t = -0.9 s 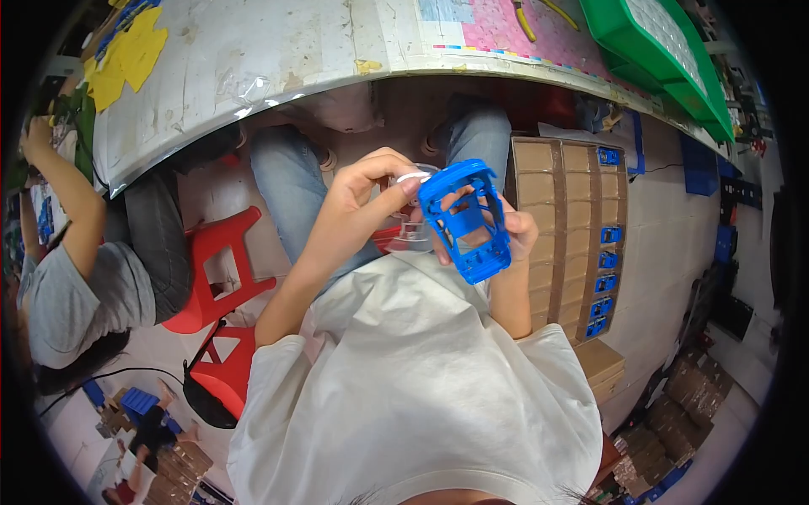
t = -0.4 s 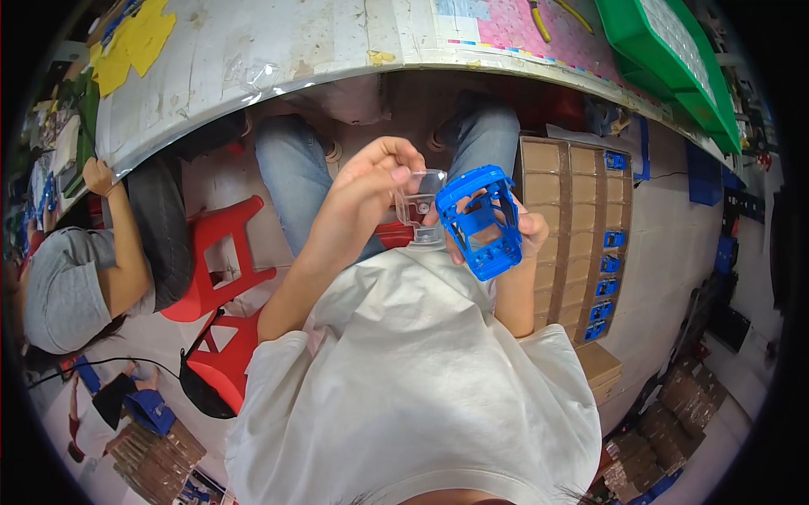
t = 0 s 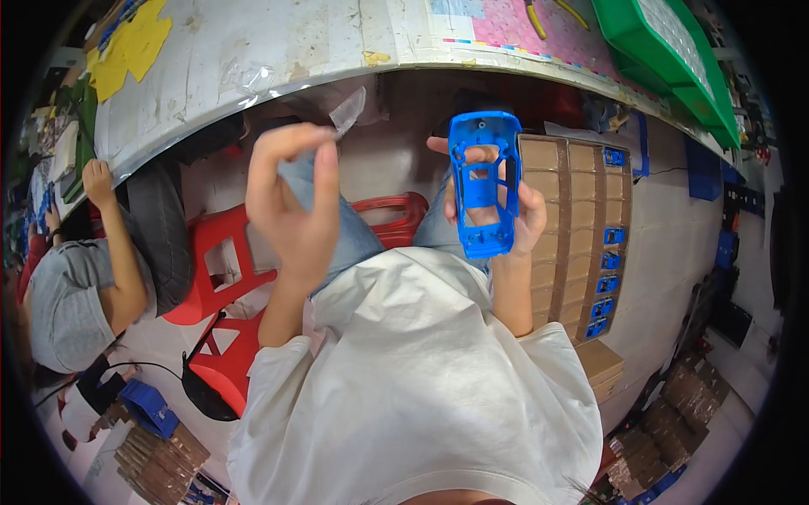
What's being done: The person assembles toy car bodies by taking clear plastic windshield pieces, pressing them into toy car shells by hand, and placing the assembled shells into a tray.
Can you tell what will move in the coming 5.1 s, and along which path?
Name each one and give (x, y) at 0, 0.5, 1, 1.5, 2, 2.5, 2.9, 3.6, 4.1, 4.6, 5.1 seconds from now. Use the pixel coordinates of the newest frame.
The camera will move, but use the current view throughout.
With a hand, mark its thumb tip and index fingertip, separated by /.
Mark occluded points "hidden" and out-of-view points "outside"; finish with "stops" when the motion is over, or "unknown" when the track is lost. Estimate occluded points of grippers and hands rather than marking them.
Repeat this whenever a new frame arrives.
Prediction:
blue toy car shell: (484, 184) (477, 166) (474, 168) (464, 171) (452, 173) (445, 174) (440, 185) (435, 171) (449, 165) (444, 167) (434, 162)
clear plastic windshield piece: (344, 116) (470, 196) (476, 196) (467, 199) (459, 192) (452, 183) (448, 197) (439, 177) (448, 171) (445, 172) (437, 166)
left hand: (333, 149)/(321, 133) (463, 244)/(471, 249) (464, 230)/(473, 235) (451, 237)/(462, 231) (450, 238)/(464, 227) (456, 238)/(463, 218) (433, 160)/(422, 145) (431, 152)/(422, 133) (445, 147)/(441, 123) (439, 150)/(436, 127) (433, 144)/(429, 129)
right hand: (530, 185)/(465, 146) (514, 168)/(467, 129) (512, 168)/(471, 125) (502, 171)/(470, 130) (491, 171)/(460, 135) (486, 177)/(454, 143) (475, 191)/(450, 149) (446, 159)/(453, 159) (460, 154)/(460, 154) (457, 152)/(458, 155) (448, 152)/(452, 152)

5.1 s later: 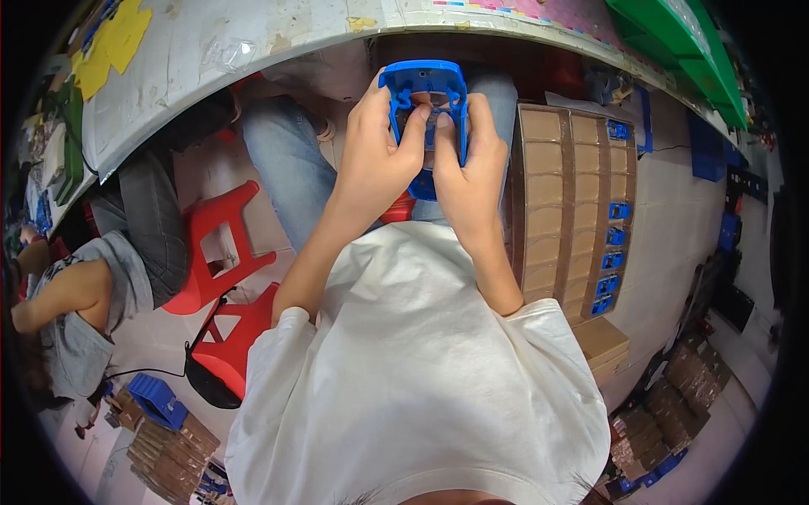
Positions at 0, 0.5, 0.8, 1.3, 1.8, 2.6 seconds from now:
blue toy car shell: (427, 128) (426, 121) (416, 104) (213, 46) (116, 78) (116, 78)
clear plastic windshield piece: (430, 131) (433, 127) (421, 107) (210, 49) (116, 78) (116, 78)
left hand: (426, 109)/(421, 93) (421, 101)/(416, 90) (441, 123)/(385, 70) (232, 37)/(190, 35) (164, 71)/(163, 31) (231, 34)/(217, 22)
right hand: (443, 117)/(447, 117) (441, 139)/(434, 117) (433, 131)/(433, 108) (429, 152)/(442, 106) (572, 197)/(581, 193) (614, 201)/(624, 213)

